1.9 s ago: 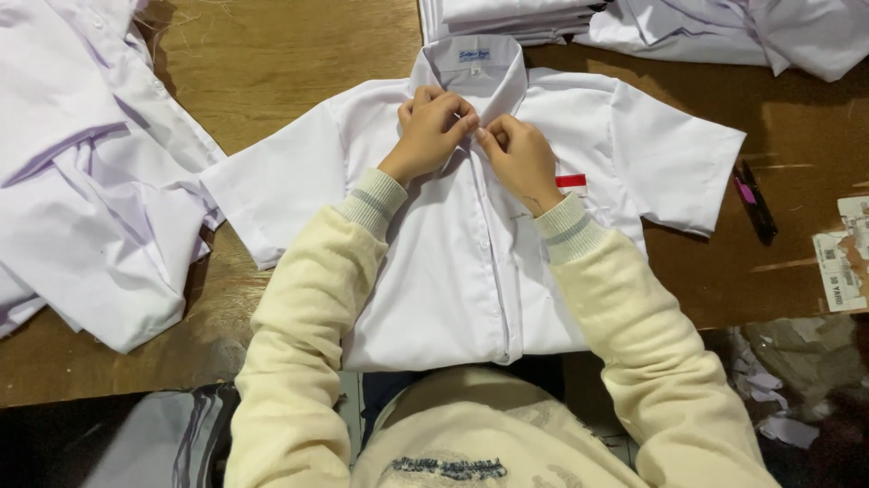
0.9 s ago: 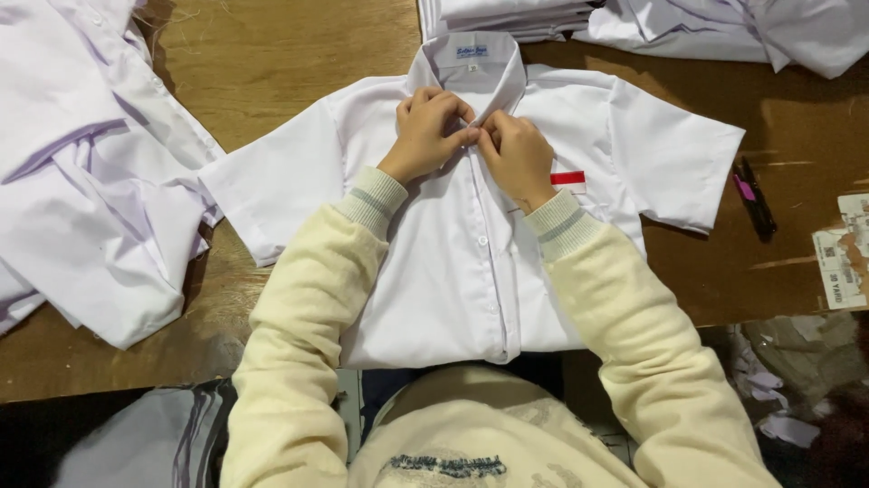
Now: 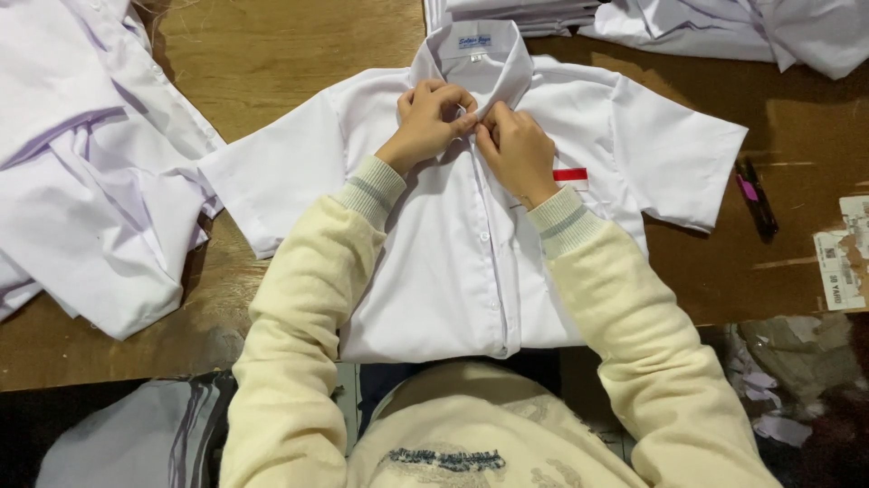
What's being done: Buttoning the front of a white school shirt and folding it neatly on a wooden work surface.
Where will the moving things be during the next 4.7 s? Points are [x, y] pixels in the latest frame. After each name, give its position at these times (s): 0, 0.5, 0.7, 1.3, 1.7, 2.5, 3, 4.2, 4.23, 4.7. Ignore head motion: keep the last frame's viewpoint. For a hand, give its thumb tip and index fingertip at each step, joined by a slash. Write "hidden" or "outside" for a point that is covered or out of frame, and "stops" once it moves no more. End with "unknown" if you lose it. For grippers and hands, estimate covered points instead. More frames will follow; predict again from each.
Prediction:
right hand: [480, 127]/[493, 133] [480, 124]/[492, 135] [469, 121]/[496, 85] [501, 104]/[489, 104] [491, 103]/[496, 110] [495, 100]/[499, 114] [491, 97]/[498, 116] [497, 110]/[498, 121] stops

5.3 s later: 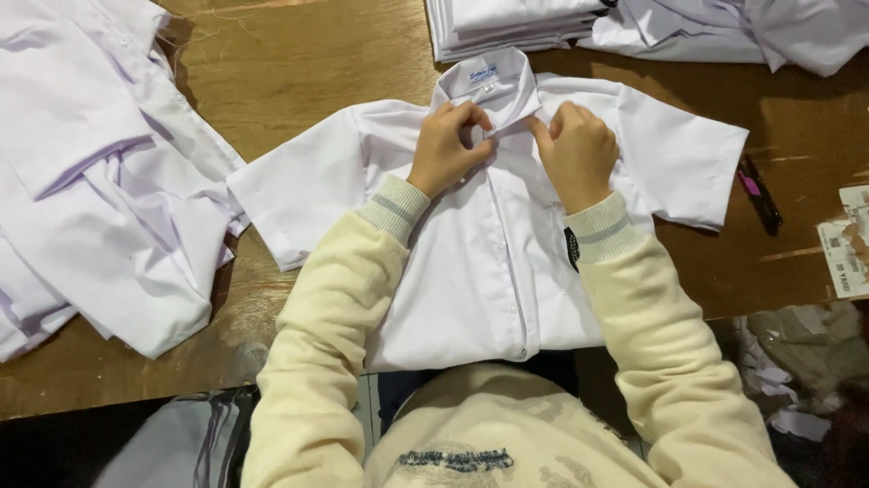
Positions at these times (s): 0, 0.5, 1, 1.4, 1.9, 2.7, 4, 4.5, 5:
right hand: [530, 124]/[557, 139] [493, 124]/[497, 143] [498, 141]/[500, 144] [494, 142]/[498, 150] [490, 137]/[496, 144] [500, 140]/[505, 147] [498, 137]/[496, 138] stops

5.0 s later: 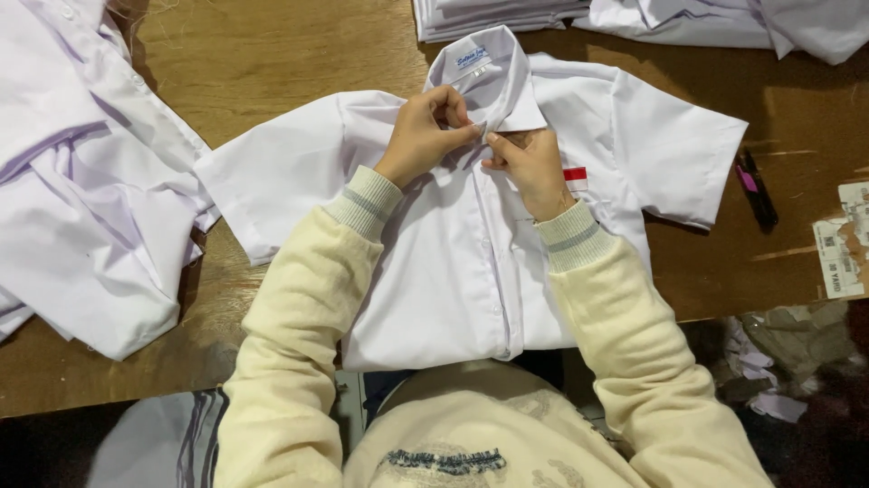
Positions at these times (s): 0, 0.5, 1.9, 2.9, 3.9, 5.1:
left hand: [479, 130]/[459, 124] [477, 129]/[460, 122] [506, 144]/[486, 150] [471, 126]/[462, 119] [493, 129]/[481, 129] [488, 130]/[482, 131]
right hand: [487, 135]/[488, 131] [484, 136]/[487, 135] [503, 138]/[508, 151] [496, 131]/[506, 154] [492, 123]/[495, 132] [487, 132]/[496, 121]

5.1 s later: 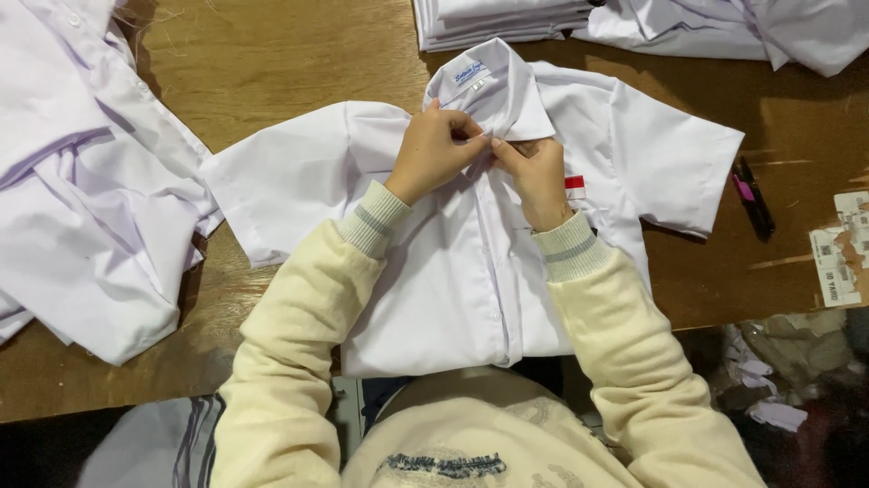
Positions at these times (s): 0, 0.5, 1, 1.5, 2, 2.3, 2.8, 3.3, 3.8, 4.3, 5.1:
left hand: [488, 138]/[483, 140] [486, 131]/[481, 131] [487, 135]/[482, 134] [487, 138]/[484, 136] [484, 140]/[483, 136] [482, 142]/[483, 133] [489, 147]/[487, 134] [490, 148]/[483, 134] [470, 139]/[467, 126] [465, 141]/[459, 127] [468, 128]/[453, 116]
right hand: [487, 140]/[496, 130] [488, 136]/[493, 128] [487, 135]/[491, 128] [483, 134]/[492, 123] [482, 135]/[496, 125] [487, 137]/[500, 132] [492, 139]/[502, 136] [481, 141]/[496, 136] [485, 142]/[485, 131] [469, 126]/[487, 134] [474, 127]/[482, 133]

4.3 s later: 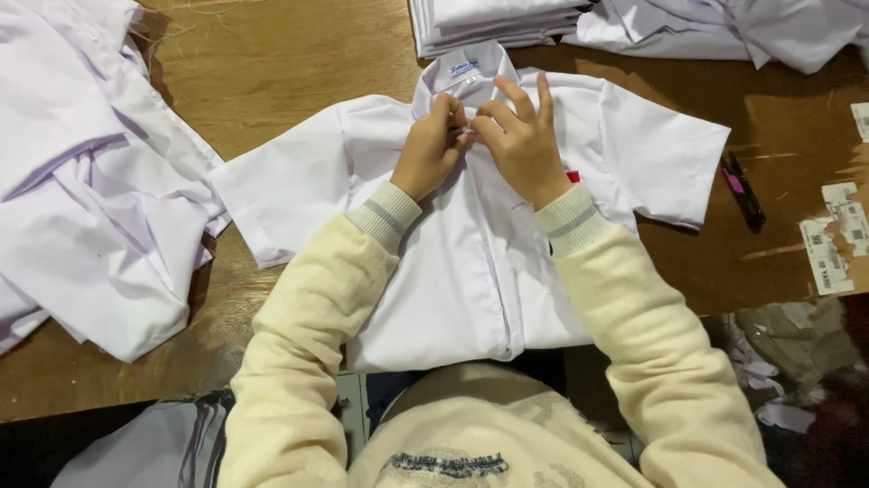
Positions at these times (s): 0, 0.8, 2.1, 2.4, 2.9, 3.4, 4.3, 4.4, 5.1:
left hand: [462, 138]/[456, 123] [464, 127]/[450, 115] [471, 127]/[469, 116] [487, 144]/[475, 123] [478, 129]/[474, 127] [478, 133]/[474, 130] [472, 125]/[471, 115] stops
right hand: [465, 123]/[482, 130] [470, 123]/[477, 130] [476, 123]/[482, 121] [483, 118]/[488, 122] [484, 114]/[487, 119] [488, 116]/[487, 122] [483, 122]/[485, 130] [483, 121]/[483, 130] [476, 120]/[478, 125]

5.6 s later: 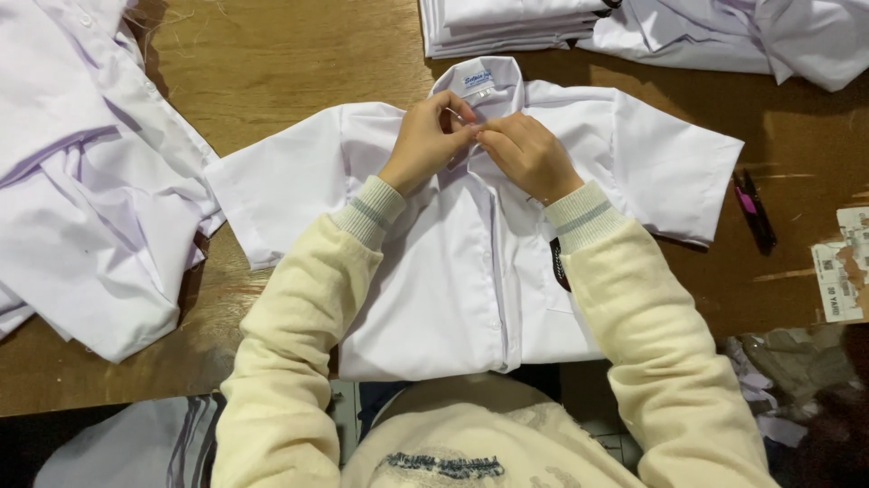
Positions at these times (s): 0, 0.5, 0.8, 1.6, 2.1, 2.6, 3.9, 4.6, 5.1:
left hand: [481, 138]/[477, 126] [487, 164]/[477, 129] [485, 150]/[472, 132] [480, 143]/[475, 136] [471, 140]/[475, 129] [468, 139]/[478, 128] [476, 138]/[466, 121] [469, 145]/[476, 129] [487, 153]/[480, 142]
right hand: [479, 134]/[482, 137] [486, 138]/[487, 142] [490, 135]/[489, 139] [488, 134]/[487, 137] [488, 133]/[485, 138] [487, 131]/[485, 135] [479, 139]/[480, 139] [481, 134]/[483, 138] [497, 133]/[499, 138]

